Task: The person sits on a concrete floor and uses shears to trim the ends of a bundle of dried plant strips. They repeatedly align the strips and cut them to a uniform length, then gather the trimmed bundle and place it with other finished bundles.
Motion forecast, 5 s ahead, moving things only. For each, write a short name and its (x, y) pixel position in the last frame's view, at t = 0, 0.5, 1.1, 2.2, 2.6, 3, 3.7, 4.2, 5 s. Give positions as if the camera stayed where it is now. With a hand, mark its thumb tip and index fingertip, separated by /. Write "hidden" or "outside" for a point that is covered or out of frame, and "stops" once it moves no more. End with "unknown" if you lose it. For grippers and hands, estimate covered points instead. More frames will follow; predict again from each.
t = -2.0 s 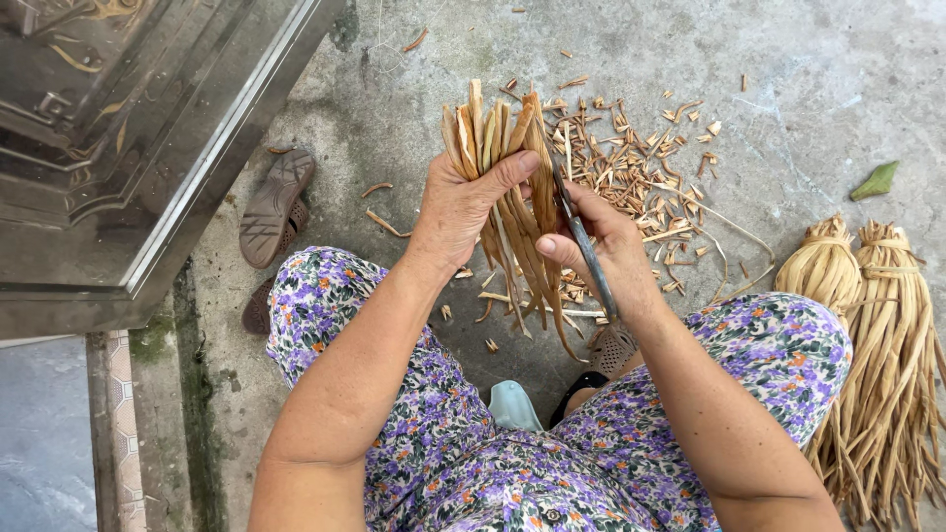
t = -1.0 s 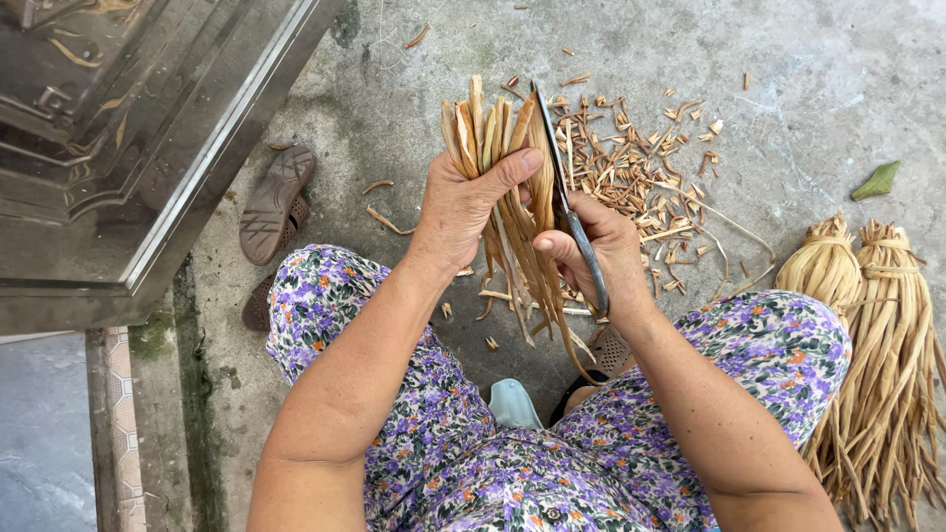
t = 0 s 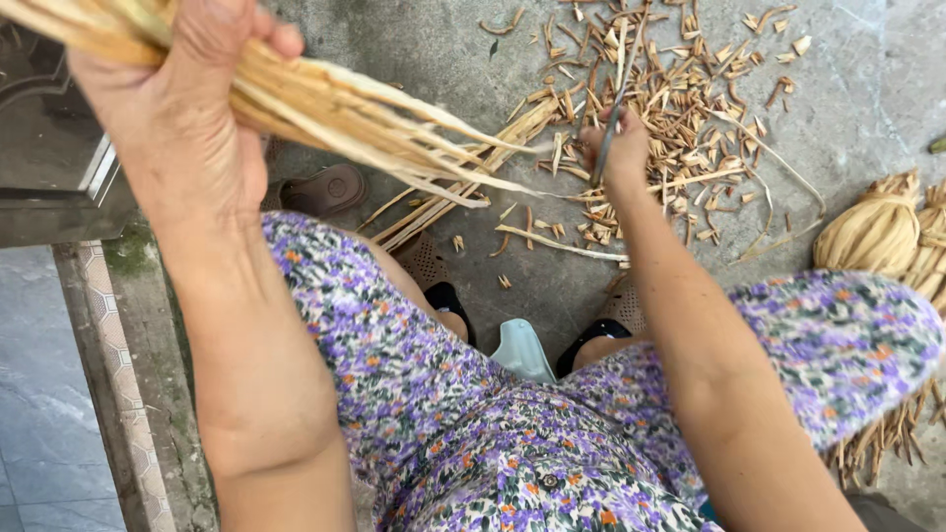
large metal shears: (613, 118) (523, 125) (609, 51) (826, 90) (823, 87) (812, 83) outside outside (891, 62)
handful of dried plant strips: (244, 74) (186, 77) (388, 79) (613, 141) (605, 131) (605, 124) (115, 22) (18, 80) (514, 80)
dried plant strip: (480, 166) (480, 166) (552, 73) (654, 190) (642, 178) (639, 176) (374, 23) (263, 99) (567, 127)
left hand: outside (247, 34)/outside (439, 68)/(425, 32) (654, 162)/(665, 125) (656, 141)/(658, 101) (658, 126)/(661, 103) outside outside (571, 35)/(565, 4)
right hand: (578, 127)/(597, 109) (500, 135)/(532, 122) (549, 104)/(576, 59) (698, 122)/(780, 68) (689, 128)/(776, 55) (685, 115)/(760, 58) outside unknown

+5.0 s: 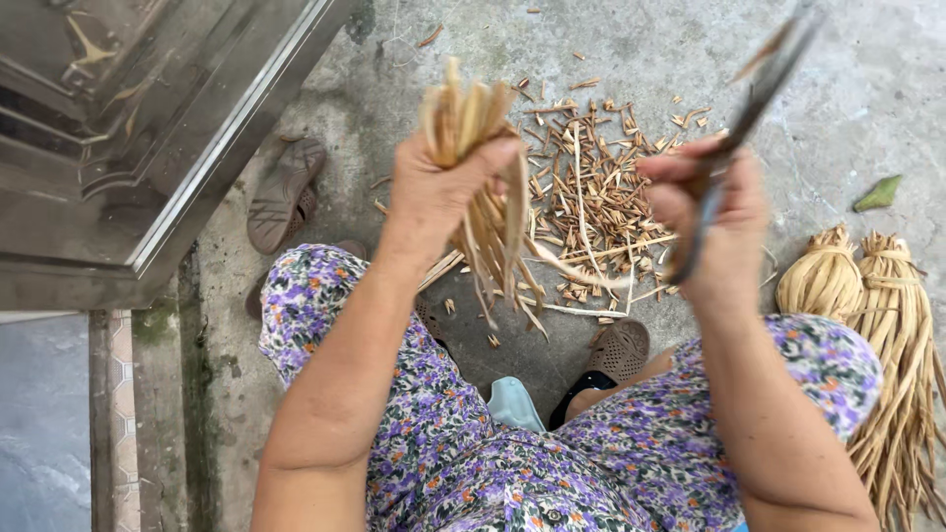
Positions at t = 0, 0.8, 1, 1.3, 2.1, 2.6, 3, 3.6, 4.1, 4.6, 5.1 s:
large metal shears: (729, 148) (658, 177) (602, 203) (586, 211) (584, 212) (589, 198) (595, 192) (598, 190) (643, 177) (607, 185) (690, 169)
handful of dried plant strips: (476, 170) (527, 210) (516, 200) (516, 198) (514, 199) (521, 205) (526, 206) (534, 208) (529, 211) (528, 215) (547, 230)
dried plant strip: (516, 199) (570, 206) (558, 195) (561, 191) (558, 191) (563, 199) (567, 205) (566, 216) (563, 216) hidden hidden
left hand: (511, 140)/(507, 123) (563, 193)/(562, 173) (551, 183)/(548, 164) (552, 178)/(551, 160) (552, 181)/(549, 162) (558, 187)/(555, 170) (564, 192)/(561, 176) (568, 202)/(567, 184) (559, 196)/(563, 175) (563, 207)/(577, 185) (582, 229)/(588, 207)
right hand: (655, 191)/(691, 160) (596, 210)/(624, 166) (559, 238)/(591, 182) (546, 243)/(581, 185) (545, 247)/(571, 194) (554, 236)/(569, 200) (563, 230)/(567, 206) (567, 223)/(571, 206) (577, 216)/(597, 179) (579, 245)/(560, 201) (609, 202)/(647, 159)

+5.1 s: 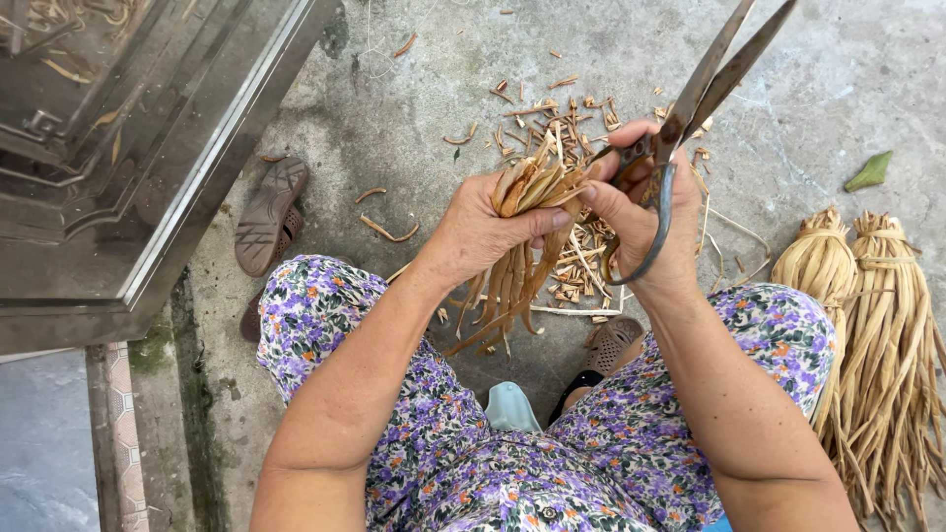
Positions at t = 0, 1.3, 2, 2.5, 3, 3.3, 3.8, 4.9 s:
large metal shears: (665, 145) (557, 196) (632, 144) (509, 227) (504, 229) (512, 205) (638, 135) (732, 135)
handful of dried plant strips: (526, 219) (498, 202) (335, 161) (154, 248) (196, 220) (319, 200) (479, 177) (514, 184)
dried plant strip: hidden hidden (433, 277) (433, 277) (439, 281) (449, 233) (488, 156) (606, 201)
left hand: (561, 216)/(567, 193) (526, 173)/(530, 161) (338, 134)/(339, 112) (133, 194)/(122, 195) (241, 195)/(199, 176) (356, 193)/(336, 152) (522, 172)/(509, 129) (548, 166)/(550, 141)
right hand: (585, 186)/(621, 138) (528, 242)/(532, 210) (596, 165)/(602, 153) (487, 236)/(505, 220) (496, 240)/(510, 226) (486, 218)/(503, 197) (564, 186)/(596, 141) (652, 160)/(687, 129)

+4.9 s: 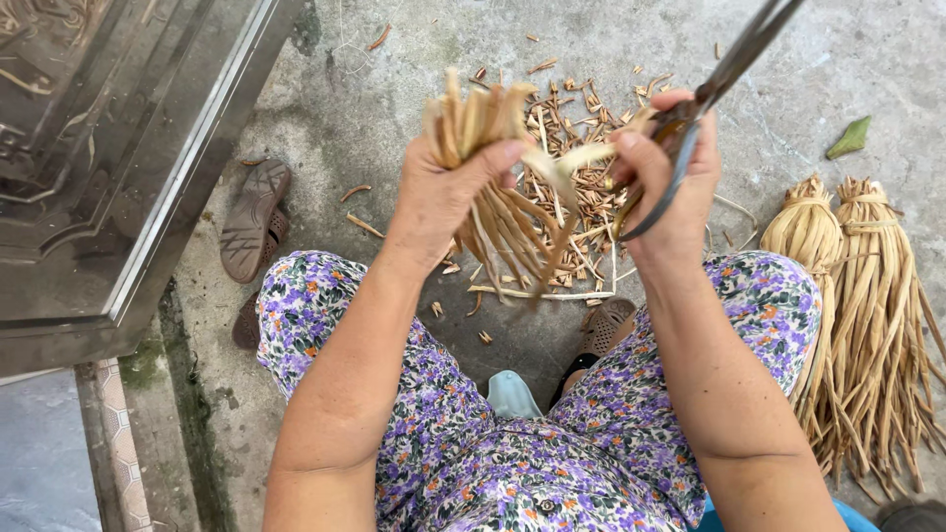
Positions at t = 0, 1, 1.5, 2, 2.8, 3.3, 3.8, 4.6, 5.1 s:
large metal shears: (695, 106) (922, 172) (899, 158) (866, 137) (487, 156) (506, 176) (521, 197) (534, 177) (537, 177)
handful of dried plant strips: (485, 170) (160, 176) (99, 193) (205, 152) (337, 127) (391, 139) (329, 135) (470, 174) (472, 174)
dried plant strip: (554, 174) (295, 123) (265, 148) (291, 143) (366, 138) (414, 152) (400, 163) (489, 163) (490, 161)
left hand: (517, 150)/(518, 125) (57, 129)/(71, 115) outside (145, 97)/(146, 81) (350, 86)/(345, 69) (407, 101)/(402, 84) (329, 83)/(326, 72) (498, 142)/(498, 133) (500, 140)/(503, 129)
right hand: (620, 137)/(651, 104) (917, 125)/outside unknown

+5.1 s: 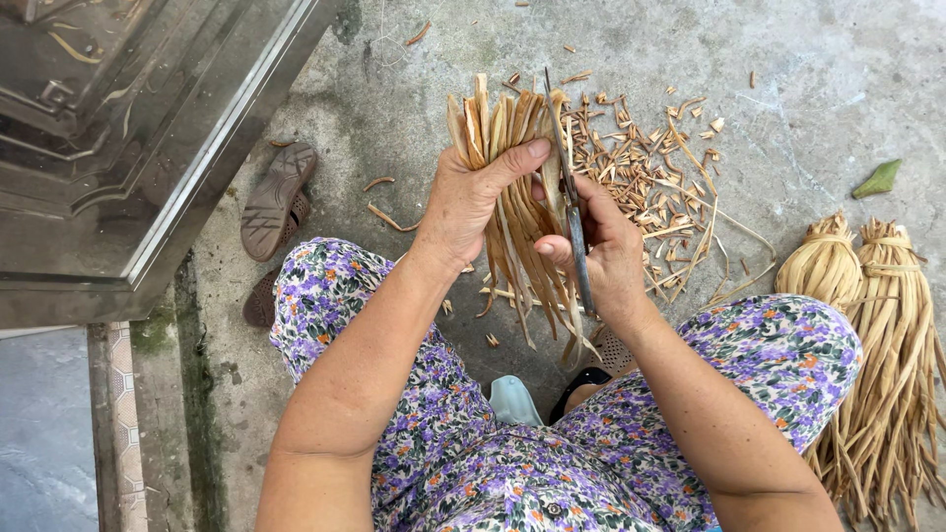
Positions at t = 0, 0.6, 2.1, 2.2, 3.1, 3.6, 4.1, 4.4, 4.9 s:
large metal shears: (569, 189) (597, 180) (624, 178) (591, 192) (634, 163) (555, 210) (510, 212) (519, 209) (586, 119)
handful of dried plant strips: (506, 180) (520, 187) (523, 202) (517, 199) (470, 175) (204, 205) (196, 217) (193, 194) (479, 156)
pale dried plant strip: (429, 234) (429, 234) (429, 234) (429, 234) (429, 234) (429, 234) (429, 234) (430, 227) (506, 120)
left hand: (538, 149)/(541, 139) (550, 161)/(550, 149) (555, 184)/(560, 164) (549, 180)/(555, 163) (491, 150)/(493, 119) (99, 165)/(120, 159) (158, 196)/(141, 191) (221, 170)/(158, 148) (506, 166)/(491, 131)
right hand: (536, 248)/(557, 176) (554, 230)/(574, 180) (580, 215)/(597, 166) (558, 231)/(574, 182) (603, 188)/(598, 175) (533, 220)/(546, 204) (491, 229)/(516, 212) (504, 224)/(518, 210) (546, 167)/(565, 128)

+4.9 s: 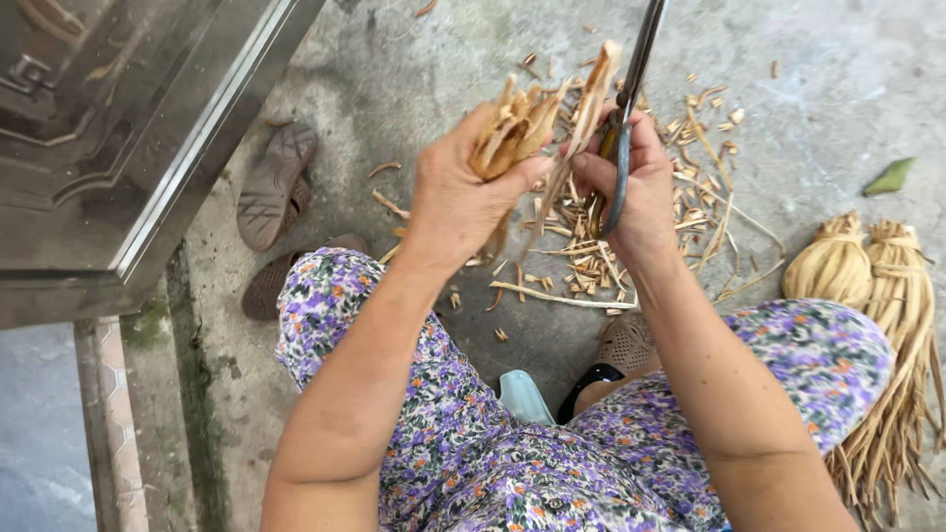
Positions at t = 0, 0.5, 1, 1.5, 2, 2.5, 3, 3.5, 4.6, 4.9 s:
large metal shears: (624, 111) (735, 147) (762, 149) (646, 198) (600, 201) (611, 192) (665, 173) (666, 165) (609, 201) (618, 195)
handful of dried plant strips: (514, 151) (595, 195) (599, 211) (542, 173) (532, 174) (546, 178) (552, 181) (567, 201) (547, 187) (554, 196)
pale dried plant strip: (581, 126) (673, 253) (684, 267) (612, 194) (606, 187) (619, 196) (619, 208) (652, 230) hidden hidden
left hand: (543, 163)/(529, 123) (631, 207)/(631, 157) (638, 232)/(641, 189) (582, 155)/(577, 128) (573, 143)/(572, 118) (586, 156)/(579, 129) (592, 165)/(587, 140) (608, 180)/(621, 155) (590, 169)/(583, 151) (593, 182)/(588, 163)
right hand: (577, 161)/(599, 120) (642, 196)/(700, 141) (670, 177)/(719, 138) (597, 234)/(629, 161) (558, 245)/(594, 181) (571, 237)/(594, 181) (595, 213)/(624, 171) (614, 216)/(618, 172) (581, 246)/(575, 206) (592, 242)/(579, 211)

